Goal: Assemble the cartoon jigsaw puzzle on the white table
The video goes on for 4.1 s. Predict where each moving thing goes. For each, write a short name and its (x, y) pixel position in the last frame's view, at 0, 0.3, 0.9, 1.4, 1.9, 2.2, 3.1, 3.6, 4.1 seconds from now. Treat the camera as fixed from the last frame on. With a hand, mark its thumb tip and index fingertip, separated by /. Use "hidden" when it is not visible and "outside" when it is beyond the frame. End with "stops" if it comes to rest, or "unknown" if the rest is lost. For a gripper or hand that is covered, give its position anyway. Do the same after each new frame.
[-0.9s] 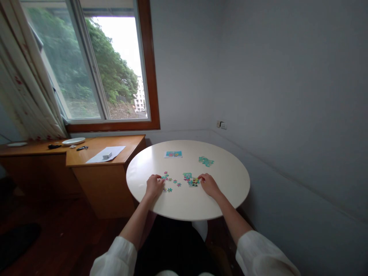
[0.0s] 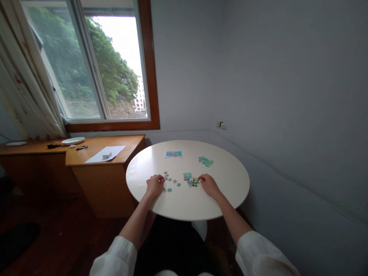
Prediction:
pink and blue jigsaw piece: (162, 179) (163, 179) (161, 179) (161, 178) (162, 179) (162, 177) (185, 179) stops
left hand: (162, 181)/(164, 181) (163, 181)/(164, 179) (162, 178)/(159, 177) (162, 178)/(160, 177) (162, 179)/(162, 177) (162, 177)/(162, 176) (183, 180)/(184, 180) stops

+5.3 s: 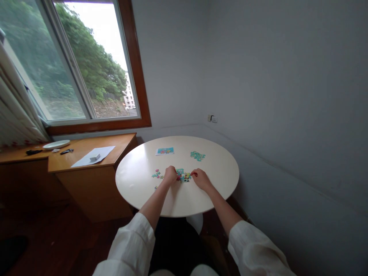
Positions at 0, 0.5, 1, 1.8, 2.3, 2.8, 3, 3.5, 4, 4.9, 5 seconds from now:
left hand: (178, 178)/(177, 176) (178, 178)/(177, 176) (178, 180)/(181, 181) (178, 179)/(181, 182) (179, 179)/(182, 182) (177, 180)/(179, 180) (179, 180)/(180, 178) (178, 180)/(179, 178) (178, 180)/(178, 176) (173, 180)/(179, 179) (173, 180)/(179, 180)
right hand: (194, 175)/(190, 176) (194, 175)/(190, 176) (187, 179)/(186, 180) (184, 182)/(181, 183) (184, 182)/(181, 183) (184, 182)/(181, 183) (184, 182)/(181, 183) (184, 182)/(181, 182) (185, 183)/(181, 180) (180, 179)/(178, 179) (180, 179)/(178, 179)

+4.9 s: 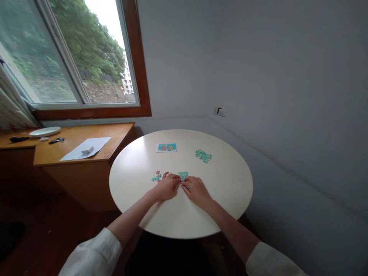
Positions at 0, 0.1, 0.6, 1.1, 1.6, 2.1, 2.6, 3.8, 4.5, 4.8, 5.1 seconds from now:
green and pink jigsaw piece: hidden hidden hidden hidden (163, 182) (163, 182) hidden (165, 180) (164, 182) (169, 180) (178, 183)
left hand: (176, 185)/(182, 184) (175, 186)/(182, 185) (175, 186)/(180, 187) (164, 181)/(174, 178) (153, 179)/(160, 174) (158, 179)/(162, 175) (161, 182)/(163, 181) (161, 185)/(162, 183) (161, 186)/(163, 182) (168, 181)/(168, 179) (176, 183)/(178, 183)
right hand: (183, 186)/(181, 185) (183, 186)/(181, 185) (182, 170)/(183, 173) (180, 173)/(181, 174) (175, 178)/(179, 167) (174, 175)/(177, 165) (184, 171)/(183, 164) (188, 177)/(185, 171) (188, 177)/(185, 173) (186, 178)/(183, 173) (182, 182)/(178, 178)

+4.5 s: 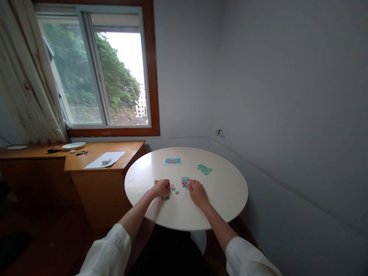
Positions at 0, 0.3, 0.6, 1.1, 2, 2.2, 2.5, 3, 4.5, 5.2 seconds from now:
green and pink jigsaw piece: (169, 187) (174, 185) (181, 188) (183, 189) (183, 188) (183, 188) stops
left hand: (167, 192)/(168, 189) (173, 187)/(173, 185) (179, 189)/(181, 189) (180, 192)/(183, 194) (181, 193)/(185, 185) (182, 193)/(185, 189) (181, 192)/(180, 190) (180, 193)/(180, 191) (182, 192)/(182, 190) (182, 192)/(183, 191)
right hand: (190, 184)/(187, 181) (188, 184)/(186, 181) (185, 187)/(181, 183) (184, 189)/(182, 189) (186, 187)/(183, 188) (186, 187)/(183, 188) (192, 183)/(189, 183) (190, 189)/(185, 185) stops

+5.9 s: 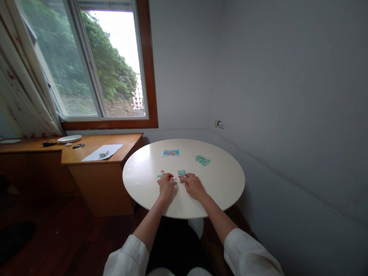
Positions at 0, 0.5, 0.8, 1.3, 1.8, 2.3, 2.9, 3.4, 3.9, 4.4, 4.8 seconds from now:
left hand: (169, 179)/(174, 178) (168, 179)/(172, 177) (168, 179)/(172, 177) (165, 177)/(168, 175) (153, 175)/(155, 174) (153, 177)/(155, 175) (153, 177)/(155, 176) (153, 177)/(155, 176) (153, 177)/(155, 176) (153, 178)/(155, 176) (161, 174)/(160, 175)
right hand: (187, 183)/(181, 180) (184, 182)/(181, 178) (188, 178)/(185, 171) (197, 176)/(197, 167) (197, 176)/(196, 169) (198, 175)/(197, 171) (197, 173)/(198, 173) (197, 173)/(198, 175) (195, 172)/(198, 175) stops

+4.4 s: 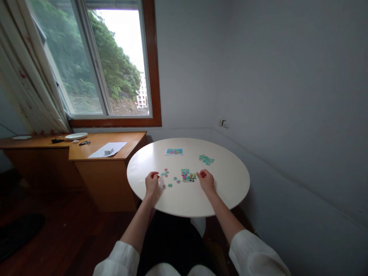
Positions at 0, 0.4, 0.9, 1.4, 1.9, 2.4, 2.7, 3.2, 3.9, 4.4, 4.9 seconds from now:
green jigsaw piece: (166, 176) (166, 176) (167, 174) (168, 173) (172, 168) (172, 170) (171, 169) (169, 170) (180, 169) (184, 168) (190, 172)
left hand: (156, 175)/(159, 174) (164, 172)/(163, 173) (170, 173)/(166, 173) (169, 174)/(169, 173) (173, 169)/(171, 168) (171, 171)/(171, 169) (169, 169)/(169, 169) (168, 169)/(167, 168) (183, 170)/(179, 169) (184, 168)/(183, 168) (185, 184)/(189, 183)
right hand: (197, 172)/(200, 176) (196, 171)/(200, 175) (196, 171)/(199, 174) (198, 170)/(199, 174) (198, 170)/(199, 174) (199, 170)/(199, 174) (199, 171)/(199, 173) (200, 171)/(199, 173) (186, 170)/(184, 173) (186, 169)/(185, 171) (190, 173)/(190, 174)

